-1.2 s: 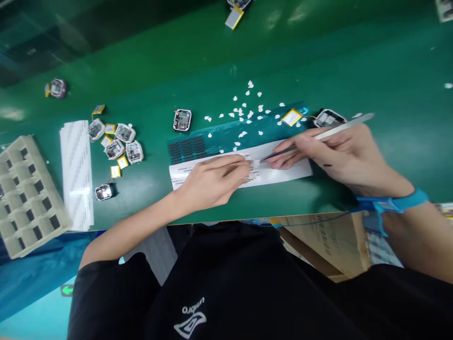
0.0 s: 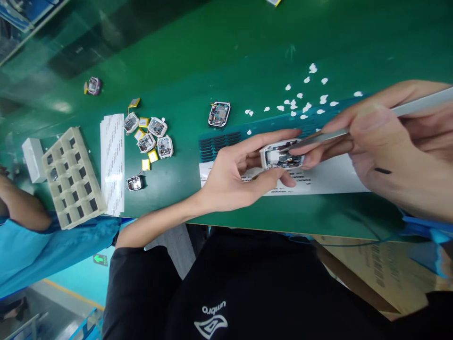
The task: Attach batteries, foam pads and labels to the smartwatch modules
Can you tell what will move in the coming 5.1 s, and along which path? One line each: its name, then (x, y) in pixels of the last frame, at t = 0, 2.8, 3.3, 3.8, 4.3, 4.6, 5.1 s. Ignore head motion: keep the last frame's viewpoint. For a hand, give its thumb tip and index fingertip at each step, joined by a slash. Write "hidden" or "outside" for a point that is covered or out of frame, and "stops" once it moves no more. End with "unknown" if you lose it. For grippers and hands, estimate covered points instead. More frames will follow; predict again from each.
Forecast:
metal tweezers: (368, 122) hidden (304, 156) (383, 125) (331, 182) (314, 199) (330, 199)
white smartwatch module with battery: (282, 156) (322, 221) (240, 188) (253, 235) (230, 130) (231, 135) (246, 142)
left hand: (350, 167)/(366, 135) (352, 199)/(369, 199) (297, 180)/(306, 177) (308, 185)/(323, 186) (307, 119)/(301, 125) (305, 128)/(288, 141) (319, 130)/(297, 145)

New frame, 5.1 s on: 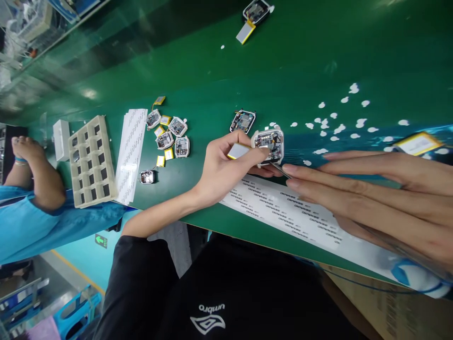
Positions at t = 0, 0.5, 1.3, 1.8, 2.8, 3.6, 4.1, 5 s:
metal tweezers: (343, 217) (361, 203) (294, 184) (314, 188) (354, 197) (349, 208) (330, 201) (313, 209)
white smartwatch module with battery: (268, 147) (273, 138) (171, 75) stops
black smartwatch module with battery: (256, 11) (256, 11) (185, 41) (241, 130) (283, 180) (293, 181) (289, 176) (285, 180)
left hand: (344, 144)/(316, 155) (336, 140)/(326, 140) (284, 32)/(287, 25) (358, 109)/(347, 101) (376, 168)/(379, 167) (384, 173)/(379, 170) (384, 163)/(365, 162) (366, 178)/(355, 163)
right hand: (390, 209)/(364, 185) (416, 215)/(375, 179) (401, 164)/(391, 155) outside/(439, 150) (383, 165)/(383, 162) (387, 170)/(376, 156) (399, 172)/(386, 149) (378, 179)/(371, 154)

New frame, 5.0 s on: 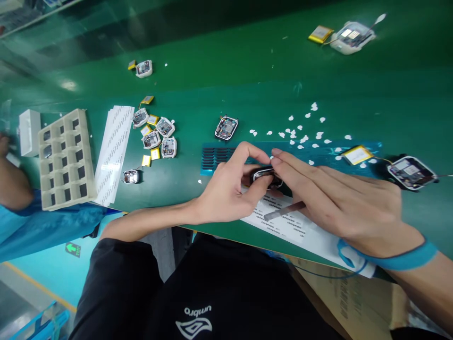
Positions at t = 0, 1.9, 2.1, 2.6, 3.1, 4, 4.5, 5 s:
metal tweezers: (294, 208) (404, 199) (419, 197) (375, 186) (368, 186) (302, 152) (278, 140) (286, 142)
black smartwatch module with battery: (268, 178) (284, 200) (288, 204) (288, 188) (290, 189) (281, 187) (195, 164) (225, 158)
white label backing sheet: (294, 227) (286, 189) (285, 191) (300, 212) stops
left hand: (339, 179)/(331, 166) (346, 219)/(363, 216) (347, 226)/(365, 223) (347, 212)/(374, 188) (349, 216)/(372, 193) (348, 198)/(369, 184) (275, 172)/(279, 162) (294, 168)/(300, 160)
right hand: (348, 180)/(342, 158) outside/(421, 217) outside/(451, 214) (446, 178)/(405, 195) (423, 174)/(385, 195) unknown

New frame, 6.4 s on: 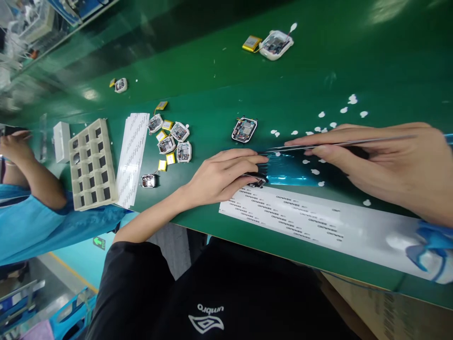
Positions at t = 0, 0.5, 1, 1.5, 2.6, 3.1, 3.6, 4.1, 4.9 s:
metal tweezers: (336, 144) (330, 150) (328, 151) (314, 141) (331, 217) (340, 214) (350, 212) (320, 208) (342, 203)
black smartwatch module with battery: (255, 179) (252, 178) (252, 178) (248, 178) (260, 148) (268, 148) (266, 147) (143, 76) (168, 85)
white smartwatch module with battery: (276, 44) (276, 44) (276, 44) (276, 44) (276, 44) (276, 44) (276, 44) (276, 44) (289, 165)
left hand: (319, 181)/(322, 175) (316, 178)/(322, 174) (316, 178)/(321, 175) (316, 178)/(318, 173) (342, 146)/(305, 155) (350, 146)/(314, 154) (349, 140)/(318, 147) (254, 72)/(243, 64) (409, 153)/(369, 137)
right hand: (370, 148)/(356, 150) (364, 153)/(349, 152) (365, 154)/(350, 150) (389, 145)/(357, 140) (406, 214)/(359, 199) unknown

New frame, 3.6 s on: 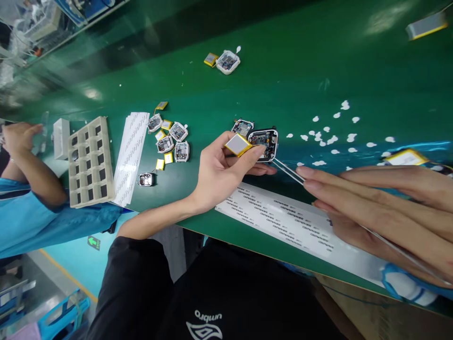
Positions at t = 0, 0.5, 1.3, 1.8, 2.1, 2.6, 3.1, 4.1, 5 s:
metal tweezers: (343, 212) (314, 207) (335, 203) (348, 201) (344, 197) (351, 187) (344, 194) (344, 185) (362, 189)
black smartwatch module with battery: (263, 145) (146, 73) (169, 80) stops
white smartwatch module with battery: (228, 62) (228, 62) (297, 173) (294, 175) (288, 175) (282, 176) (288, 180) (286, 181) (291, 192)
left hand: (344, 141)/(314, 148) (255, 74)/(245, 66) (399, 155)/(363, 139) (363, 167)/(365, 159) (357, 171)/(370, 161) (354, 171)/(364, 162) (364, 176)/(367, 168) (362, 176)/(367, 169) (361, 190)/(350, 193)
right hand: (384, 211)/(377, 191) (373, 185)/(386, 181) (398, 167)/(396, 149) (366, 175)/(371, 157) (365, 178)/(365, 169) (365, 174)/(368, 171) (386, 169)/(374, 158) (389, 162)/(377, 154) (370, 185)/(363, 176)

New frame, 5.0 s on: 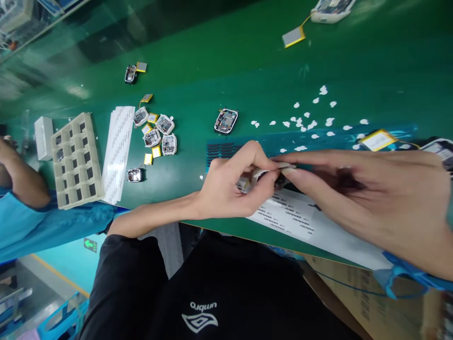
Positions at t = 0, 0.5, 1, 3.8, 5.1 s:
metal tweezers: (343, 174) (376, 194) (408, 213) (323, 145) (300, 150)
white smartwatch module with battery: (269, 177) (288, 218) (282, 190) (222, 143) (235, 161)
white label backing sheet: (294, 218) (289, 208) (282, 186) (293, 200) (293, 200)
left hand: (342, 174)/(332, 177) (357, 230)/(359, 225) (353, 200)/(354, 200) (293, 147)/(307, 142) (296, 162)/(303, 165)

